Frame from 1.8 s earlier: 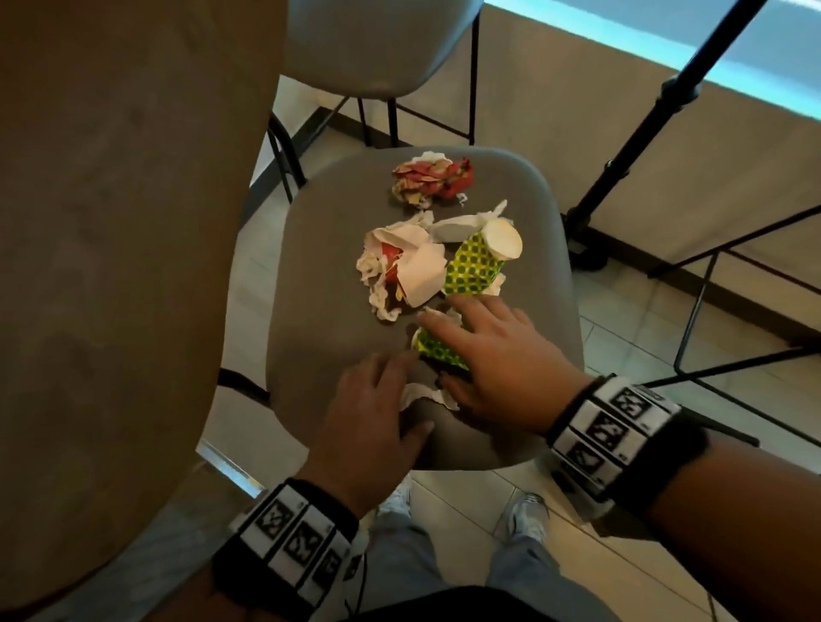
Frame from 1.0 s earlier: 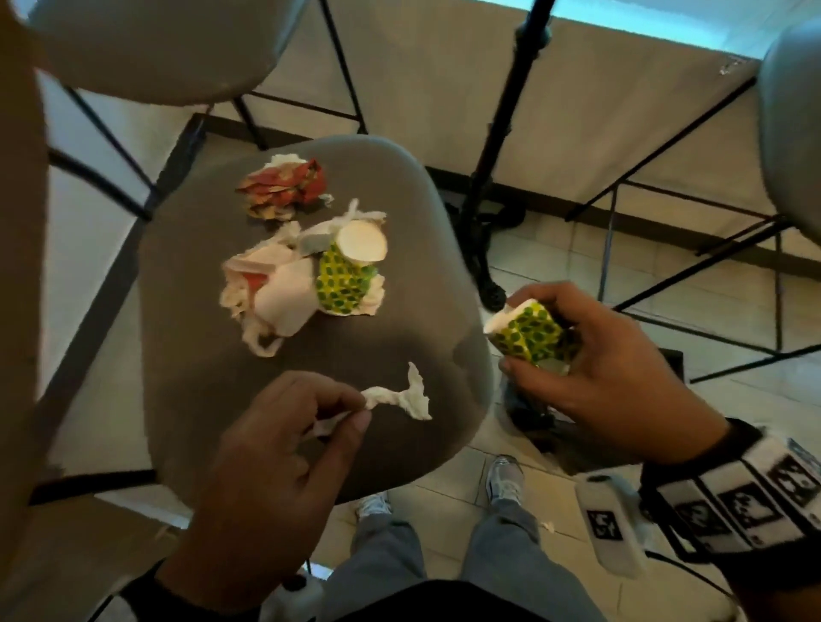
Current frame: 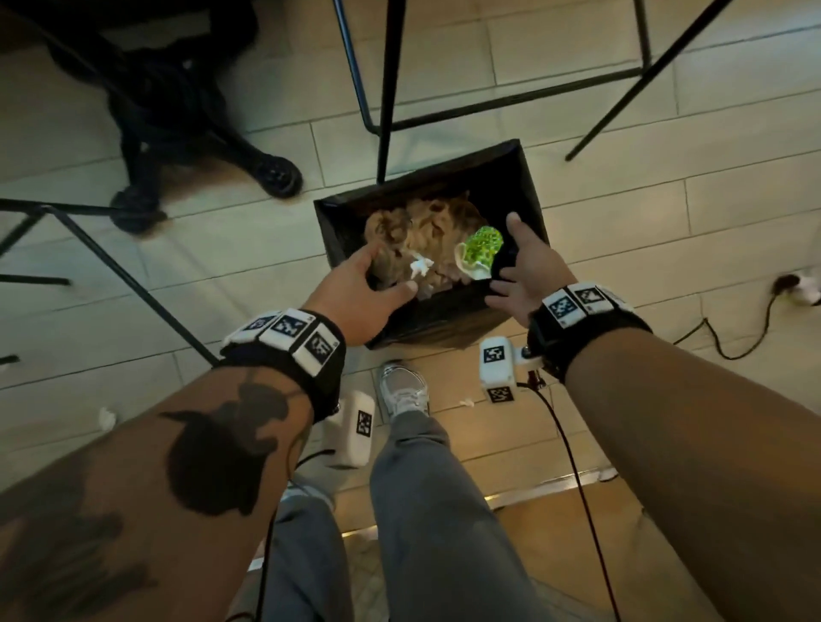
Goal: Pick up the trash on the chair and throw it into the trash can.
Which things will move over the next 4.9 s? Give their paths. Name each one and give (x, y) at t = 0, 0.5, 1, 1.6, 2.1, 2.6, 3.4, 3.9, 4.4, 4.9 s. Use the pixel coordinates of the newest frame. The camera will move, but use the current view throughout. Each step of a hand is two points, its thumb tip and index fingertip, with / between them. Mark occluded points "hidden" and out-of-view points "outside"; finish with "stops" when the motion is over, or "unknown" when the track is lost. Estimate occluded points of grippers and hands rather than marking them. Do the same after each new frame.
crushed green dotted paper cup: (478, 251) (467, 207) stops
green dotted paper cup with white napkin: hidden hidden hidden outside hidden outside (488, 249) (455, 239) stops
left hand: (414, 281)/(380, 240) (181, 419)/(170, 334) unknown
right hand: (501, 216)/(503, 247) (379, 322)/(386, 325) unknown

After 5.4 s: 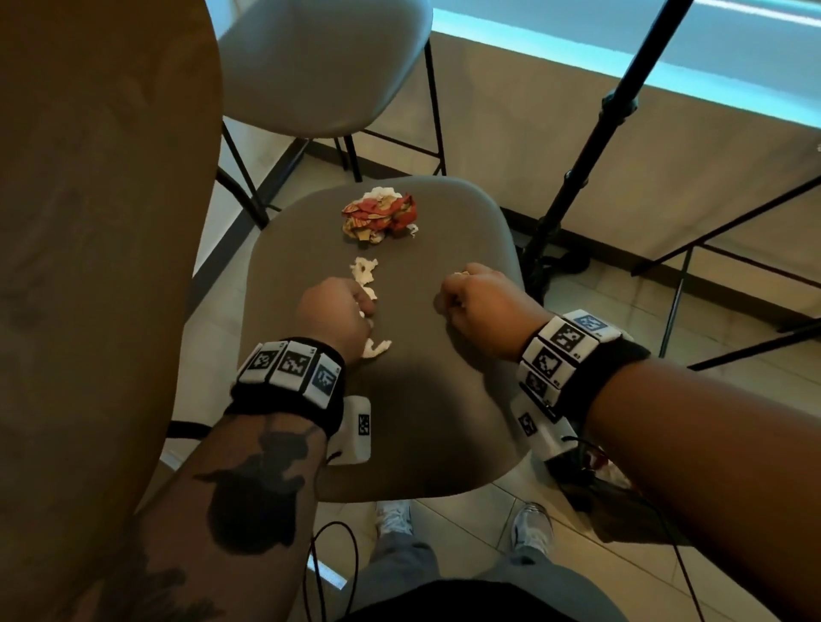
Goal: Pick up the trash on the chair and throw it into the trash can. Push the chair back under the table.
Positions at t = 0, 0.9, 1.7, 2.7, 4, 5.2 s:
long twisted tissue strip: (366, 298) (787, 410) hidden hidden hidden hidden
crumpled stained tissue: (458, 285) outside hidden hidden hidden hidden
crumpled red wrapper: (378, 215) hidden hidden (369, 216) (780, 441) hidden
tiny white paper scrap: (413, 230) hidden hidden hidden (691, 399) hidden
left hand: (365, 317)/(372, 309) (764, 403)/(773, 397) (698, 460)/(667, 398) (391, 310)/(389, 271) (711, 390)/(716, 395) (639, 524)/(633, 500)
right hand: (452, 305)/(444, 310) outside (745, 478)/(760, 485) (361, 246)/(358, 165) (773, 467)/(787, 459) outside

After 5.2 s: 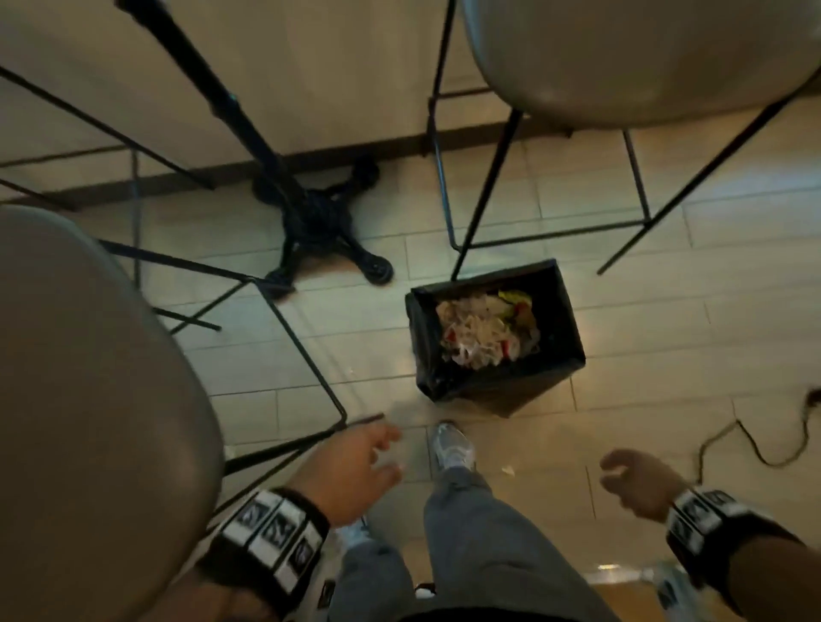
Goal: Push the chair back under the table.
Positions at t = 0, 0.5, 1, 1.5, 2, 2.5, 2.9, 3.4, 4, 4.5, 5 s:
gray chair with wooden backrest: (83, 417) (83, 417) (75, 428) (98, 414) (184, 370) (81, 422) (110, 413) (174, 404) (155, 452) (112, 404) (119, 286)

